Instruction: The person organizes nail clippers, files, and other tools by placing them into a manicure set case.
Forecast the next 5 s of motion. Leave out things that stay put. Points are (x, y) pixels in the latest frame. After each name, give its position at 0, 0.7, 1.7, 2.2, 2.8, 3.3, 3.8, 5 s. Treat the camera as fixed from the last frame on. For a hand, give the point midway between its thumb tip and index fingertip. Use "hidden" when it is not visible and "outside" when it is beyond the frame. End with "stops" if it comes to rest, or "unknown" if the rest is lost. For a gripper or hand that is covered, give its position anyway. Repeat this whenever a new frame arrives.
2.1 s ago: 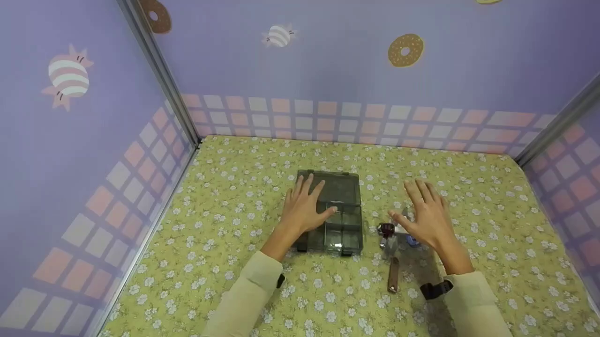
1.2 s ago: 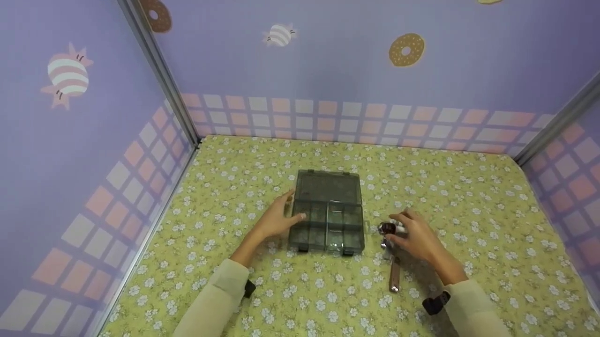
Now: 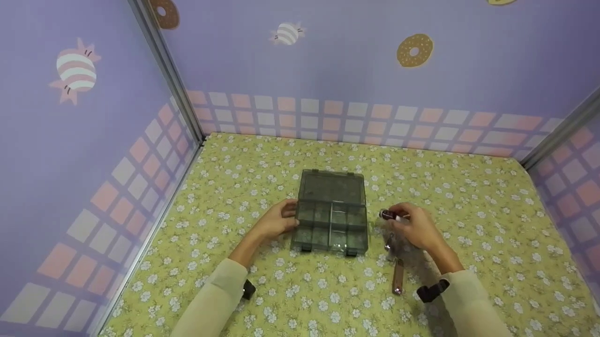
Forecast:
dark red nail polish bottle with white cap: (390, 215) (332, 208) (311, 217) stops
blue nail polish bottle with white cap: (416, 237) (416, 237) (416, 237) (416, 237) (416, 237) (414, 232) (387, 213) (315, 208)
right hand: (383, 212) (327, 205) (307, 211) (341, 208) (404, 222) (409, 228) (382, 209) (308, 205)

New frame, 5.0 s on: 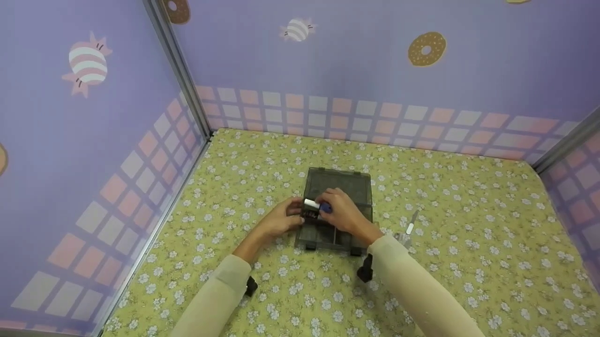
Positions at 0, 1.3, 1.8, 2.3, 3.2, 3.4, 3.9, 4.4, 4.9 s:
small silver nail clipper: (395, 242) (395, 242) (393, 244) (392, 235) (357, 209) (346, 211) (347, 223) stops
right hand: (314, 203) (384, 219) (387, 238) (382, 233) (353, 208) (345, 210) (357, 215) (385, 239) (397, 261)

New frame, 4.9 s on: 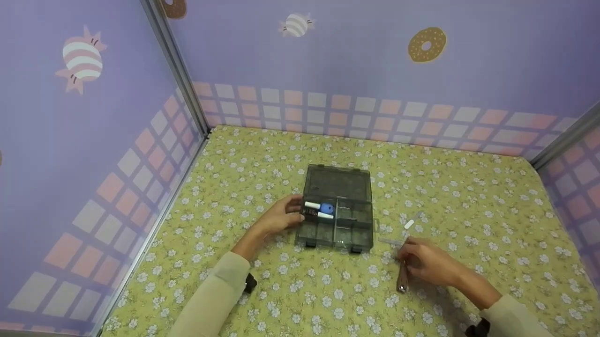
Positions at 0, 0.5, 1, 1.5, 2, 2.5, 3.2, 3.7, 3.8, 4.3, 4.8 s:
large copper-brown nail clipper: (403, 275) (398, 274) (399, 255) (377, 222) (357, 209) (352, 212) stops
right hand: (397, 258) (400, 270) (402, 254) (380, 224) (359, 211) (355, 210) (383, 220) (388, 240) (387, 241) (389, 236) (390, 226)

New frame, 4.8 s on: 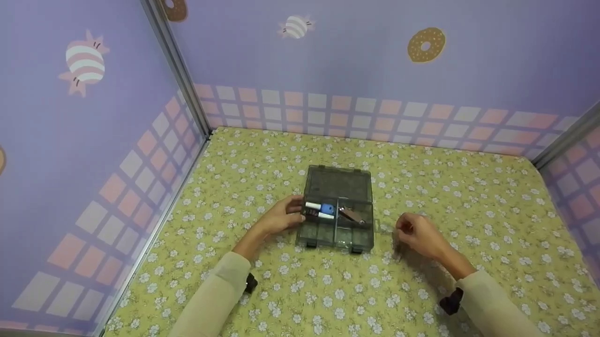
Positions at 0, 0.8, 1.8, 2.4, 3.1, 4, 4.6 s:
flat metal nail file: (387, 231) (329, 218) (314, 235) stops
right hand: (391, 226) (335, 216) (322, 219) (376, 213) (392, 238) (395, 246) (400, 249)

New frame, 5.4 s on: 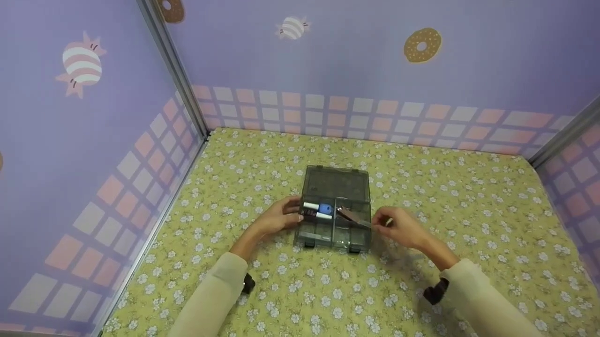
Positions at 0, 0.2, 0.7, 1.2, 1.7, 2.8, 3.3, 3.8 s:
slim metal manicure tool: (365, 224) (347, 222) (316, 220) (308, 221) (310, 227) (316, 233) stops
thin metal nail file: hidden hidden hidden (416, 256) (416, 256) (406, 259) (408, 259) (401, 248)
right hand: (369, 223) (351, 220) (320, 217) (311, 218) (315, 220) (397, 250) (401, 257) (399, 244)

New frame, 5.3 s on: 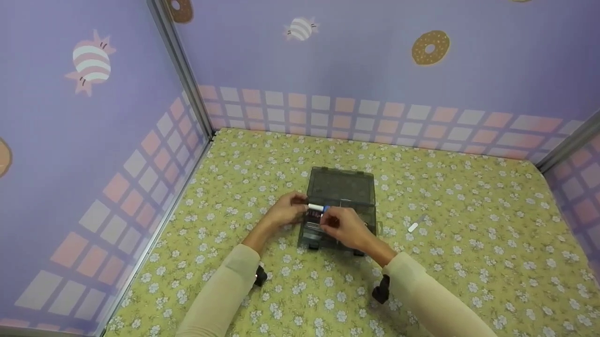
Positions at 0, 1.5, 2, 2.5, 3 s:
white-handled manicure tool: (413, 227) (413, 227) (410, 231) (394, 224) (353, 226)
right hand: (317, 222) (404, 217) (408, 227) (391, 221) (352, 224)

